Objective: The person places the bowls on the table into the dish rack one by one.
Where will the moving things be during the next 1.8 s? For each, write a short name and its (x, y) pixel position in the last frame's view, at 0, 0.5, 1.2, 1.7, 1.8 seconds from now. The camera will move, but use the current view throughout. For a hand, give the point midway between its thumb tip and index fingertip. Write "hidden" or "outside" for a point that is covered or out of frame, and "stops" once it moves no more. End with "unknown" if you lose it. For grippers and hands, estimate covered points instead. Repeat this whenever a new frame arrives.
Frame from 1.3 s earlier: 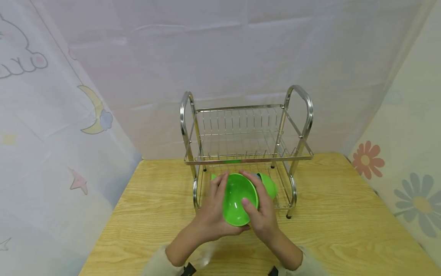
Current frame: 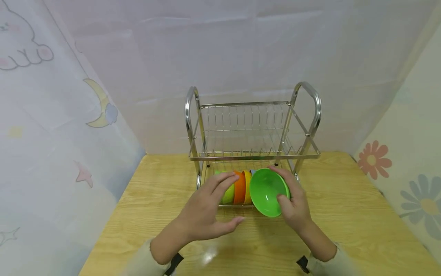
green plastic bowl: (269, 192) (282, 187) (286, 183) stops
left hand: (245, 199) (229, 167) (219, 125) (212, 106) (212, 103)
right hand: (281, 183) (292, 177) (293, 173) (290, 173) (289, 174)

